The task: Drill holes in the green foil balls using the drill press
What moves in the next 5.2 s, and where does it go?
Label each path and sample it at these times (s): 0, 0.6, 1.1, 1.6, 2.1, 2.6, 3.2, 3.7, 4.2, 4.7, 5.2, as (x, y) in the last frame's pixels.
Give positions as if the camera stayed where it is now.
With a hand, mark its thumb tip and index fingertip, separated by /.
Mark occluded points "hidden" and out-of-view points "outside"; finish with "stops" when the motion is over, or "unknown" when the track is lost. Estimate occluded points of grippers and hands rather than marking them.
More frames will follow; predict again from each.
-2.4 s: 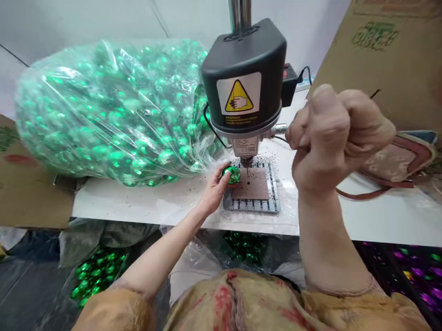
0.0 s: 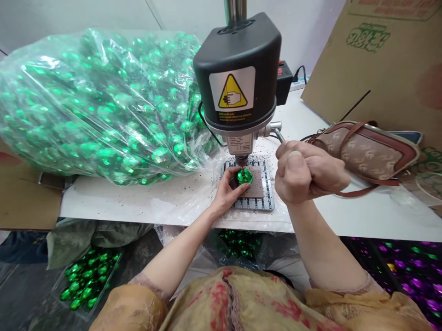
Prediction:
green foil ball: (244, 177) (251, 236) hidden hidden hidden hidden hidden hidden hidden hidden hidden
green foil ball: hidden hidden hidden hidden hidden hidden (220, 174) (234, 173) (239, 174) (245, 176) (244, 177)
drill press lever with red knob: (280, 138) (280, 136) (278, 137) (276, 134) (276, 133) (276, 134) (276, 133) (276, 135) (278, 132) stops
clear plastic bag of green balls: (107, 108) (107, 108) (107, 108) (96, 103) (100, 105) (102, 108) stops
left hand: (250, 184)/(241, 170) (260, 247)/(255, 228) (214, 174)/(227, 171) (208, 143)/(209, 144) (190, 127)/(194, 127) (198, 136)/(201, 127) (224, 177)/(211, 160) (235, 174)/(226, 169) (243, 178)/(235, 168) (250, 183)/(241, 169) (250, 185)/(241, 170)
right hand: (283, 160)/(297, 182) (306, 78)/(316, 135) (308, 84)/(315, 143) (305, 92)/(314, 148) (306, 94)/(317, 149) (306, 99)/(316, 151) (310, 98)/(314, 152) (309, 100)/(312, 150) (310, 101)/(315, 151) (308, 103)/(319, 154) (306, 62)/(315, 127)

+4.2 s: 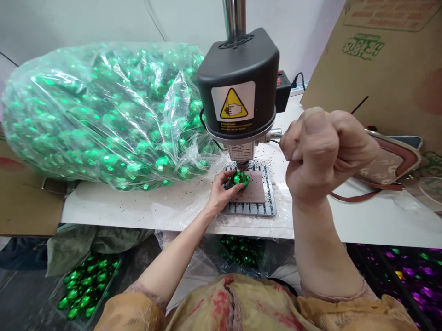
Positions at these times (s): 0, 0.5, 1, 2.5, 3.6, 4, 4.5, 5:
left hand: (244, 183)/(237, 173) (252, 187)/(243, 174) (252, 190)/(243, 175) (251, 189)/(240, 177) (201, 169)/(213, 160) (212, 180)/(220, 174) (216, 163)/(207, 172) (221, 171)/(216, 160)
right hand: (309, 114)/(315, 159) (307, 115)/(320, 162) (304, 77)/(315, 136) (303, 106)/(315, 158) (305, 101)/(320, 158) (307, 106)/(321, 157) (304, 113)/(316, 160) (304, 113)/(318, 158)

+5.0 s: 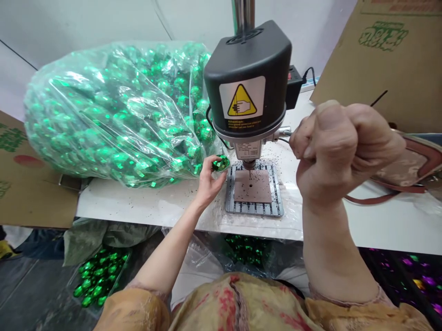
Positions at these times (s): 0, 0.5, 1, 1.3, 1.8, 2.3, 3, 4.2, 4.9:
green foil ball: (220, 164) (229, 167) (241, 175) (246, 177) (249, 179) (252, 180) (252, 180) (258, 237) hidden
left hand: (226, 170)/(222, 158) (231, 171)/(223, 156) (245, 179)/(239, 165) (251, 183)/(244, 167) (256, 187)/(246, 169) (258, 188)/(250, 173) (258, 188)/(248, 173) (269, 250)/(268, 230) (220, 159)/(222, 161)
right hand: (319, 109)/(332, 156) (324, 113)/(327, 165) (321, 112)/(331, 163) (320, 115)/(326, 162) (320, 117)/(325, 162) (329, 62)/(326, 136) (310, 145)/(315, 176) unknown

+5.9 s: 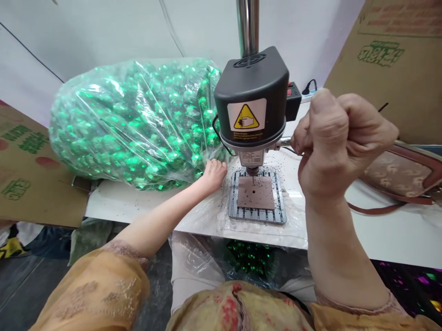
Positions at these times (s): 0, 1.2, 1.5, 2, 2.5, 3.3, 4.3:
left hand: (219, 175)/(222, 169) (250, 187)/(245, 175) (256, 193)/(249, 177) (261, 197)/(254, 178) (261, 197)/(253, 178) (261, 195)/(253, 178) (225, 162)/(230, 160)
right hand: (316, 96)/(319, 145) (317, 99)/(324, 149) (318, 100)/(326, 151) (313, 127)/(322, 170) (306, 158)/(313, 185) (309, 142)/(318, 181) (317, 104)/(326, 157)

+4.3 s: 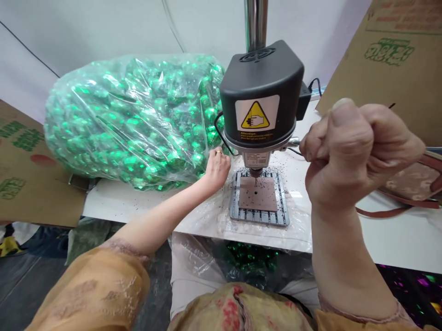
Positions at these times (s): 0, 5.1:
drill press lever with red knob: (298, 150) (332, 104)
clear plastic bag of green balls: (137, 121) (121, 127)
left hand: (226, 162)/(231, 160) (202, 146)/(198, 142)
right hand: (337, 102)/(342, 161) (202, 163)/(209, 155)

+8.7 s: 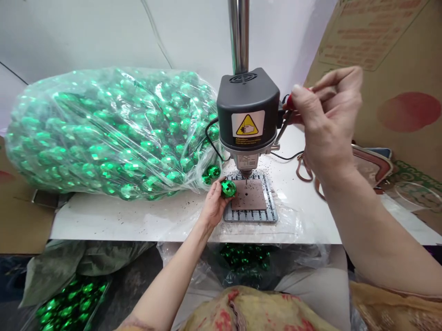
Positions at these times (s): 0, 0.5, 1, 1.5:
green foil ball: (228, 189) (239, 186) (242, 186) (247, 190)
left hand: (222, 180)/(225, 177) (237, 183)/(234, 177) (241, 184)/(238, 178) (253, 195)/(245, 181)

